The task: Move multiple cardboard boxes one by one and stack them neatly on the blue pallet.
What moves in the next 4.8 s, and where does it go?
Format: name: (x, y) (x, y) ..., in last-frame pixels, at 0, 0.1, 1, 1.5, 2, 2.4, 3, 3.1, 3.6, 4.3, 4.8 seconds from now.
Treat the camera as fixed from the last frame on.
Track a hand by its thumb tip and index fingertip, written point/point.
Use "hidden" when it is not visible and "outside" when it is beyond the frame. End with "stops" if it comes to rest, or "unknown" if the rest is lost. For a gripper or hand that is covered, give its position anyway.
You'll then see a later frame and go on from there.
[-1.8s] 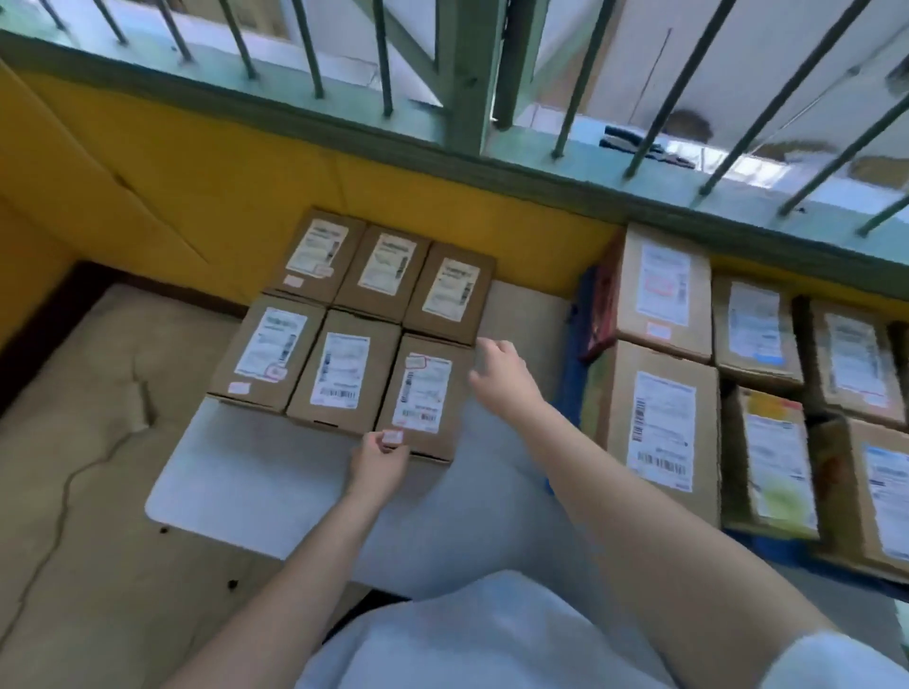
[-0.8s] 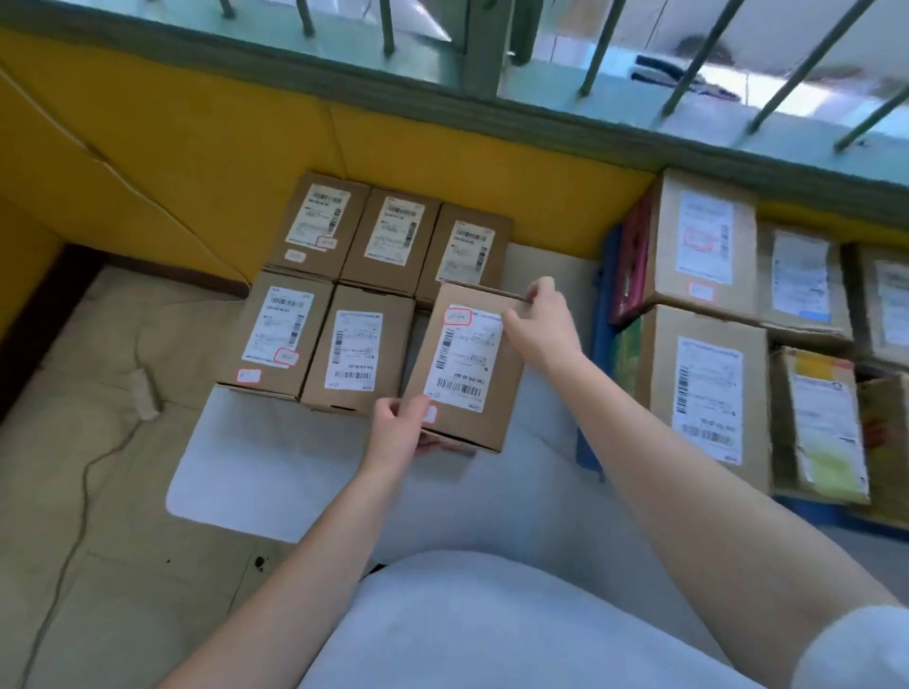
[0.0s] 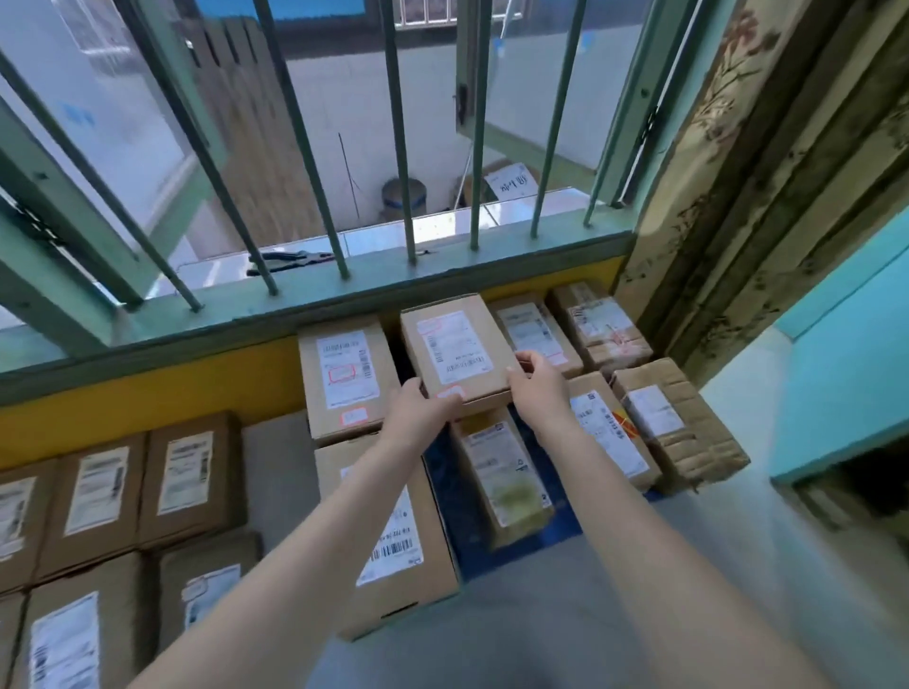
brown cardboard box with white label and red stickers: (207, 590) (207, 590) (207, 590) (173, 632) (148, 632) (257, 495) (535, 499) (528, 491) (514, 474) (508, 468) (508, 468)
brown cardboard box with white label: (78, 632) (78, 632) (78, 632) (78, 632) (78, 632) (78, 632) (78, 632) (78, 632) (78, 632) (78, 632) (70, 655)
left hand: (462, 388)/(445, 378) (462, 380)/(444, 372) (206, 463)/(204, 445) outside outside (246, 562)/(264, 583) (504, 555)/(508, 562) (504, 543)/(503, 544) (510, 514)/(501, 515) (47, 685)/(29, 670) outside
right hand: (513, 363)/(511, 354) (506, 358)/(506, 349) (292, 349)/(302, 324) (213, 569)/(231, 538) (198, 547)/(208, 516) (331, 452)/(345, 397) (563, 461)/(551, 442) (554, 459)/(542, 441) (536, 450)/(531, 426) (138, 538)/(156, 490) (112, 580)/(127, 546)

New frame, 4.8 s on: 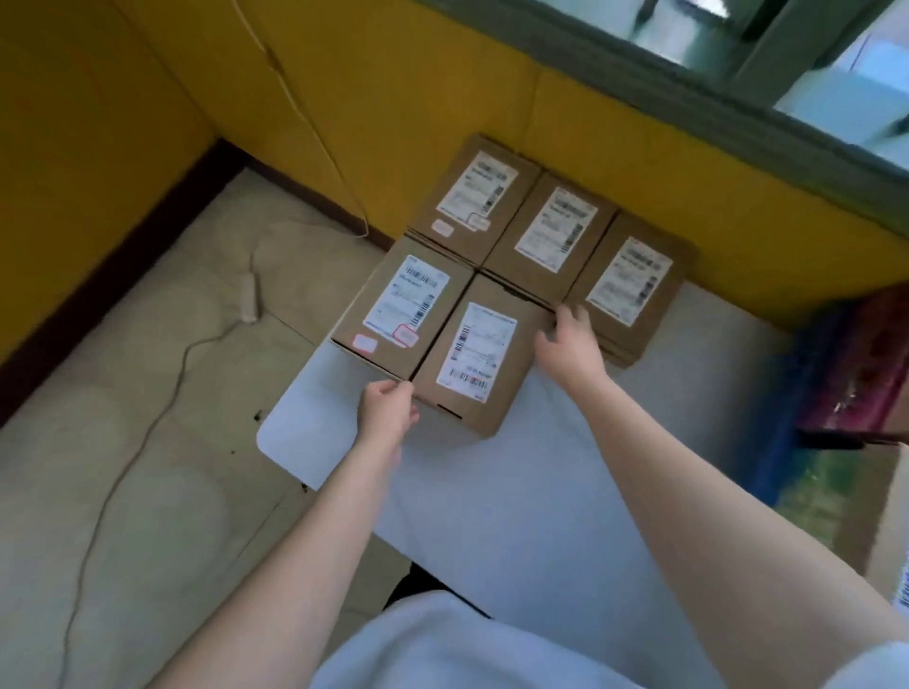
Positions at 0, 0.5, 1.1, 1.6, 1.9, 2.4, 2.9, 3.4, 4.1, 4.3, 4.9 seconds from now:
brown cardboard box with white label: (480, 354) (482, 365) (764, 324) outside outside outside stops
brown cardboard box with white label and corner sticker: hidden hidden (506, 388) (506, 388) (506, 388) (506, 388) (506, 388) (479, 360) (474, 369) (478, 389) outside
left hand: (408, 393)/(412, 391) (419, 402)/(422, 399) (656, 372)/(666, 379) outside outside outside (753, 400)/(726, 364) (445, 410)/(438, 420) (429, 416)/(421, 397) (428, 425)/(416, 413) outside
right hand: (543, 331)/(556, 307) (547, 348)/(553, 331) outside outside outside outside outside (526, 349)/(529, 322) (519, 375)/(531, 332) (527, 369)/(541, 347) outside

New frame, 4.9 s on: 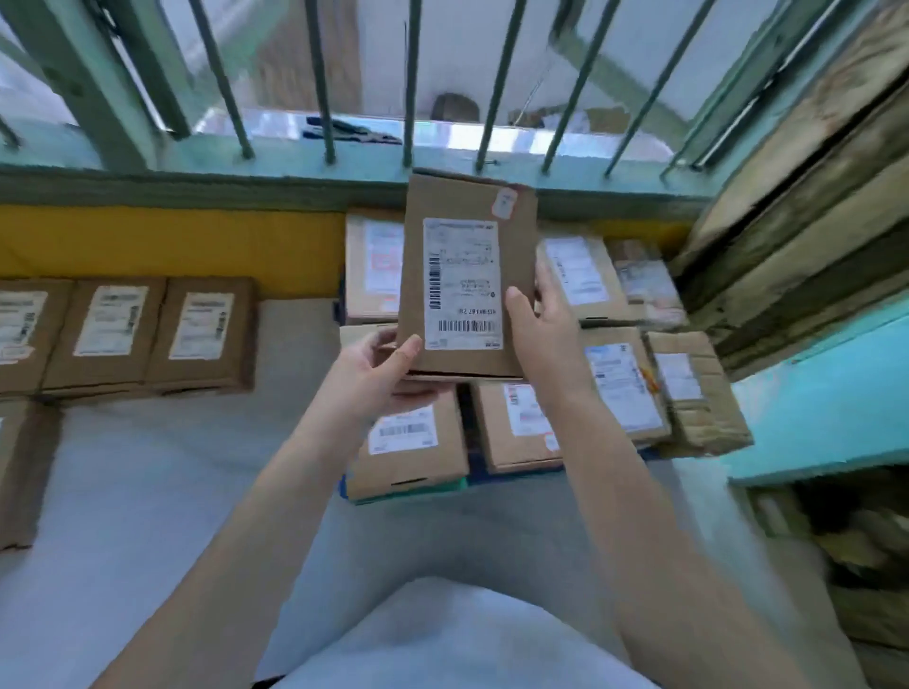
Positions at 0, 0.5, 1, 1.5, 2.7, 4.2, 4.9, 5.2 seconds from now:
brown cardboard box with white label and corner sticker: (467, 278) (664, 381) (637, 388) stops
brown cardboard box with white label and red stickers: (17, 462) (17, 462) (17, 462) (17, 462) outside (693, 275) (642, 273) (658, 274)
left hand: (417, 342)/(420, 337) (658, 411)/(651, 418) (655, 417)/(646, 431) (484, 378)/(457, 342) outside (706, 327)/(688, 302) (664, 316)/(647, 289) (547, 280)/(523, 248)
right hand: (514, 291)/(531, 250) (704, 372)/(697, 354) (663, 380)/(656, 363) (591, 314)/(592, 287) (14, 424)/(20, 407) (746, 290)/(736, 284) (702, 287)/(698, 284) (604, 200)/(621, 187)

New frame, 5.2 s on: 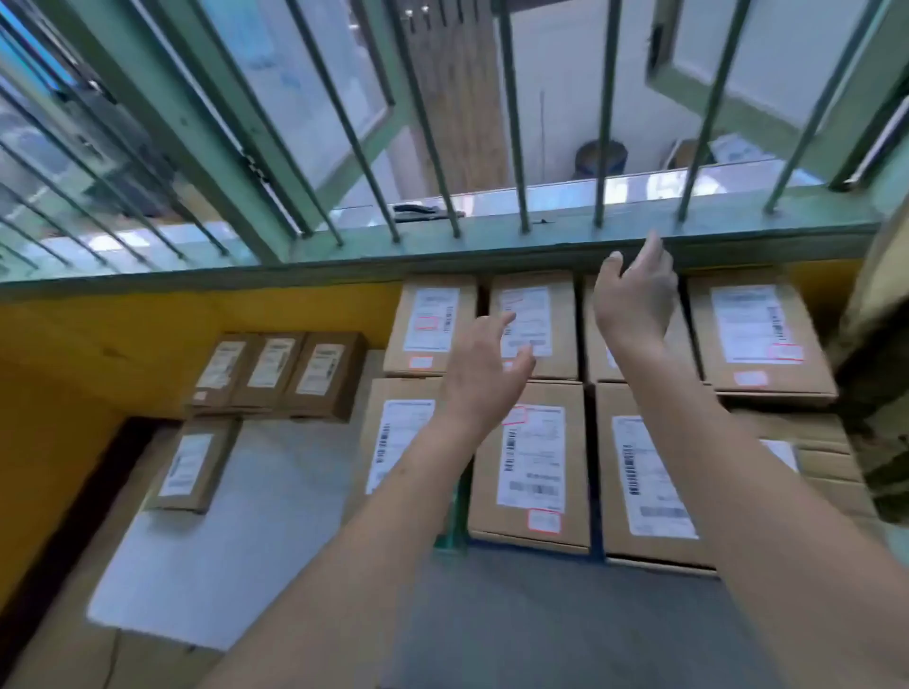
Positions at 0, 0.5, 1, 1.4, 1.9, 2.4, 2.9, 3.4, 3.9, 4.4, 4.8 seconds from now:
brown cardboard box with white label: (190, 463) (190, 463) (187, 461) (171, 464) (362, 361) (891, 507) (810, 489) stops
brown cardboard box with white label: (322, 369) (322, 369) (322, 369) (322, 369) (322, 369) (322, 369) (322, 369) (322, 369) (322, 369) (322, 366) (314, 349)
left hand: (523, 345)/(509, 311) (165, 471)/(164, 465) (147, 495)/(142, 502) (126, 501)/(139, 503) (307, 421)/(311, 379) (747, 524)/(744, 489) (693, 545)/(695, 482) (402, 429)/(398, 394) (237, 436)/(248, 433) (263, 392)/(277, 396) (255, 376)/(263, 381)
right hand: (617, 255)/(655, 236) (213, 396)/(238, 381) (188, 466)/(205, 446) (182, 464)/(217, 439) (395, 358)/(417, 323) outside (891, 512)/(877, 493) (518, 346)/(549, 327) (308, 379)/(335, 381) (312, 376)/(312, 378) (311, 363)/(305, 371)

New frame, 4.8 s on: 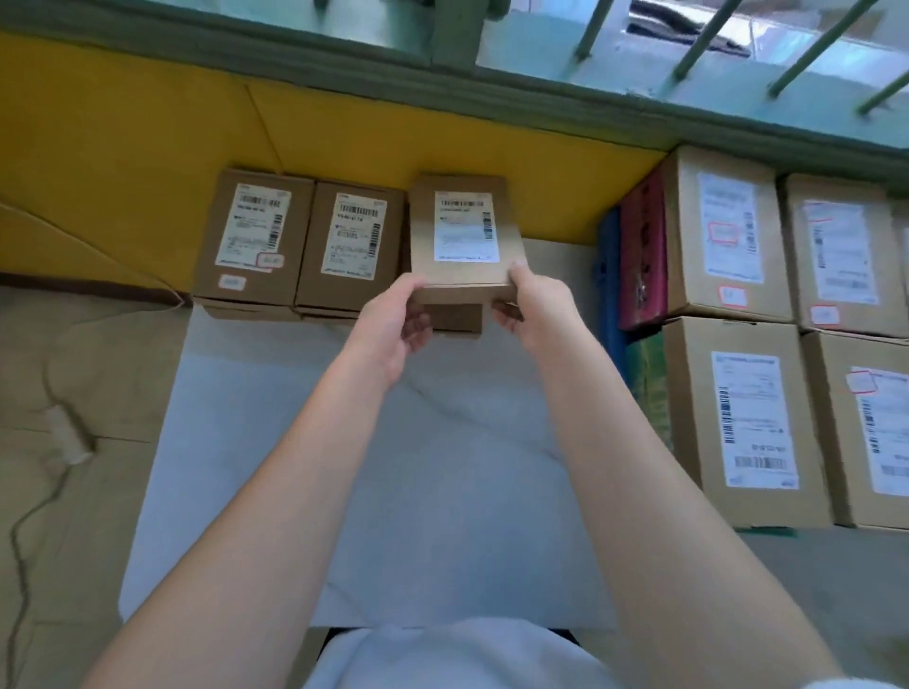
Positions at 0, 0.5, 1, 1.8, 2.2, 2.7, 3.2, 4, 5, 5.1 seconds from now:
brown cardboard box with white label: (464, 233) (748, 233) (777, 222) (732, 231) (741, 224) stops
brown cardboard box with red-stamped white label: (454, 318) (454, 318) (454, 318) (454, 318) (454, 318) (437, 271) (468, 307) (813, 443) (755, 387) (755, 387)
left hand: (428, 279)/(432, 287) (769, 242)/(709, 191) (780, 276)/(748, 243) (718, 272)/(690, 245) (490, 333)/(473, 325) (438, 346)/(431, 349) (451, 358)/(440, 366) (907, 619)/(823, 538) (634, 530)/(584, 469) (553, 509)/(503, 459)
right hand: (513, 266)/(503, 279) (902, 330)/(888, 290) (906, 308)/(887, 273) (834, 299)/(821, 271) (571, 181)/(569, 145) (457, 234)/(456, 208) (492, 254)/(494, 243) (887, 358)/(867, 314) (788, 329)/(806, 252) (653, 322)/(669, 243)

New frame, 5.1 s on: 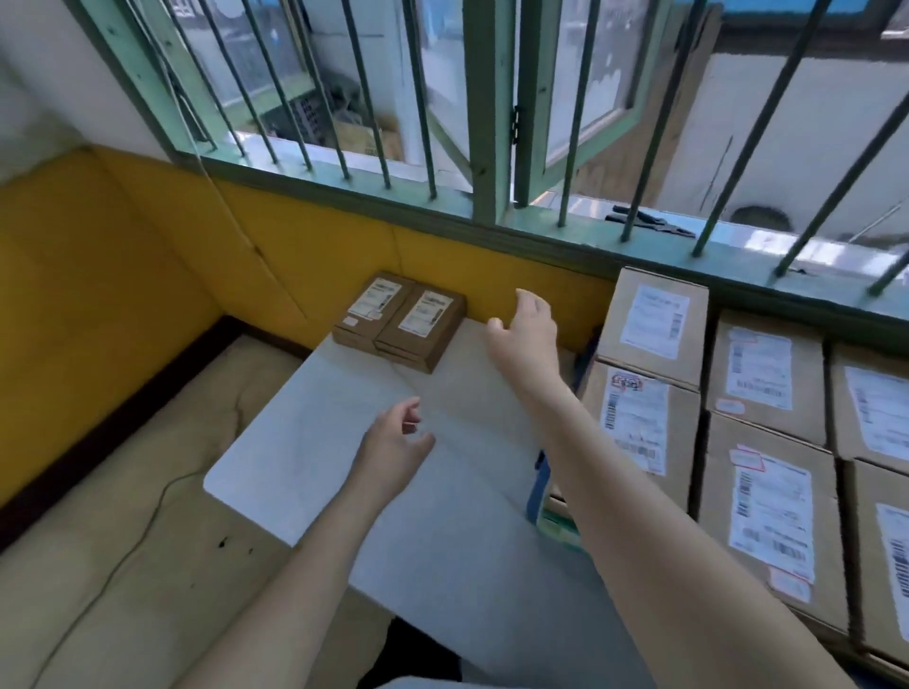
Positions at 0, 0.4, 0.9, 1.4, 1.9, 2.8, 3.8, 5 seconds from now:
brown cardboard box with white label: (423, 318) (423, 318) (420, 315) (441, 309) (667, 282) (799, 359) hidden (756, 346)
brown cardboard box with white label and corner sticker: hidden hidden hidden (418, 328) (418, 328) (418, 328) (418, 328) (577, 290)
left hand: (430, 428)/(417, 397) (374, 357)/(376, 354) (386, 327)/(388, 331) (406, 326)/(414, 335) (636, 321)/(610, 294) (765, 383)/(752, 360) (395, 349)/(393, 343) (525, 338)/(515, 318)
right hand: (497, 318)/(523, 287) (442, 313)/(464, 316) (446, 291)/(443, 297) (472, 299)/(462, 302) (717, 291)/(706, 264) (833, 365)/(833, 362) (450, 310)/(451, 313) (625, 276)/(626, 269)

